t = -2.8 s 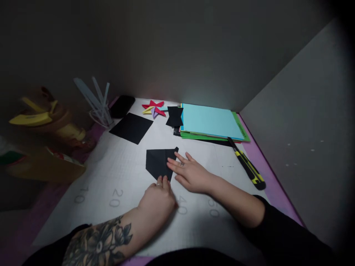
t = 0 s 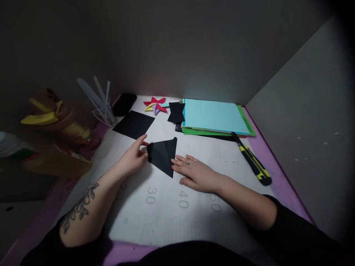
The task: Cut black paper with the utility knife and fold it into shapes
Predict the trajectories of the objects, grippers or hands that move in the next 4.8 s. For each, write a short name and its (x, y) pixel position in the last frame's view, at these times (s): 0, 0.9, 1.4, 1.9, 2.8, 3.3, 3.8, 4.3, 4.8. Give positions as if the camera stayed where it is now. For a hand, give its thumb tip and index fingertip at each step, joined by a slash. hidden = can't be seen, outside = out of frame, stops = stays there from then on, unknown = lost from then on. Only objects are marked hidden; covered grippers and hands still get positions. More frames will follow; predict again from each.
left hand: (148, 154)/(148, 136) (148, 158)/(160, 148) (159, 173)/(163, 169) (164, 158)/(161, 160) (165, 158)/(161, 159) (166, 155)/(161, 158) (166, 154)/(161, 156) (164, 155)/(163, 155) (170, 161)/(167, 163)
right hand: (181, 181)/(171, 169) (180, 181)/(171, 169) (181, 181)/(172, 168) (184, 183)/(175, 174) (185, 181)/(172, 170) (186, 182)/(174, 173) (185, 182)/(175, 174) (186, 182)/(174, 173) (186, 173)/(173, 169)

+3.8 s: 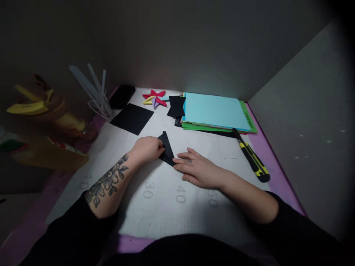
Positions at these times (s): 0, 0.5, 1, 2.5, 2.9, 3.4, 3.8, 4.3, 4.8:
left hand: (164, 149)/(159, 151) (163, 150)/(162, 150) (169, 157)/(165, 158) (167, 158)/(166, 160) (168, 157)/(167, 159) (168, 156)/(166, 159) stops
right hand: (183, 178)/(173, 169) (184, 178)/(172, 168) (184, 169)/(172, 164) (188, 169)/(173, 168) (189, 169)/(173, 166) (189, 171)/(174, 171) (188, 172)/(174, 171) (188, 167)/(172, 161) (186, 173)/(172, 171)

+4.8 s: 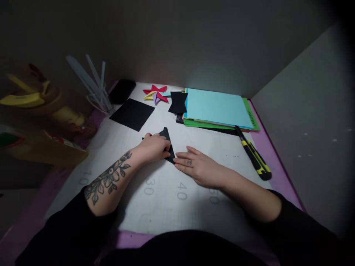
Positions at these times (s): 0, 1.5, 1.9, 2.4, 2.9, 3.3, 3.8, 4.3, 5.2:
left hand: (169, 154)/(165, 153) (169, 155)/(165, 154) (169, 154)/(165, 153) (169, 155)/(165, 153) (169, 155)/(165, 153) (159, 147)/(157, 144) (158, 144)/(155, 144) (158, 145)/(155, 145) (165, 157)/(168, 150)
right hand: (187, 169)/(173, 168) (187, 175)/(176, 169) (191, 173)/(182, 175) (184, 173)/(175, 171) (188, 170)/(177, 166) (184, 175)/(170, 164) (184, 174)/(170, 164) (177, 172)/(167, 159) (165, 171)/(163, 160)

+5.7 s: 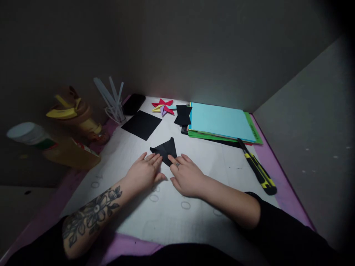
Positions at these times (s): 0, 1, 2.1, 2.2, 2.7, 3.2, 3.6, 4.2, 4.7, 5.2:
folded black paper: (167, 151) (167, 152) (167, 152) (167, 152) (167, 152) (167, 152) (168, 152) (168, 153) (169, 152) (179, 138)
left hand: (164, 175)/(162, 160) (169, 182)/(169, 163) (185, 193)/(186, 178) (185, 195)/(187, 180) (180, 182)/(181, 170) (182, 190)/(185, 180) (174, 181)/(176, 169) (159, 159)/(153, 149) (165, 160)/(159, 153) (179, 141)/(174, 137)
right hand: (171, 179)/(171, 169) (181, 165)/(176, 163) (183, 163)/(175, 161) (183, 163)/(174, 161) (184, 164)/(178, 164) (184, 164)/(178, 163) (185, 165)/(175, 164) (185, 166)/(175, 164) (184, 164)/(172, 158) (182, 157)/(179, 139)

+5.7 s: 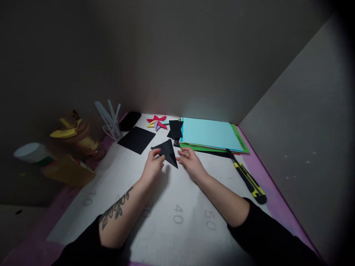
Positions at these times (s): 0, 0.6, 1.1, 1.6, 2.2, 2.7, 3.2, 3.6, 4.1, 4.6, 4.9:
folded black paper: (166, 151) (168, 151) (174, 143) (174, 144) (178, 147) (179, 148) (180, 147) (186, 141) (191, 140) (199, 139) (199, 139)
left hand: (166, 155)/(161, 150) (167, 159)/(162, 153) (177, 158)/(174, 162) (176, 159)/(172, 168) (178, 162)/(174, 170) (179, 163)/(175, 172) (180, 165)/(175, 173) (181, 169)/(178, 170) (175, 163)/(175, 160) stops
right hand: (179, 156)/(181, 150) (175, 161)/(177, 153) (181, 155)/(185, 148) (179, 158)/(179, 148) (181, 163)/(185, 159) (178, 160)/(184, 160) (179, 159)/(183, 159) (183, 154)/(187, 154) (185, 150)/(191, 152) (187, 153)/(194, 156) (188, 154)/(193, 156)

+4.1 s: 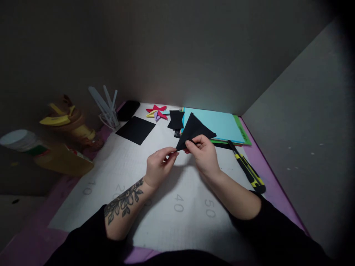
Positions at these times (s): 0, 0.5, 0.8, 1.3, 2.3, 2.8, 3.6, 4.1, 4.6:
folded black paper: (194, 130) (202, 129) (202, 129) (178, 135) (161, 151) (161, 150) (178, 138) stops
right hand: (187, 141)/(193, 143) (190, 144)/(196, 146) (191, 144)/(196, 147) (183, 148)/(188, 132) (177, 159)/(177, 151) (177, 159)/(178, 154) (181, 147)/(187, 148) (181, 147)/(186, 144) (180, 147)/(185, 146)

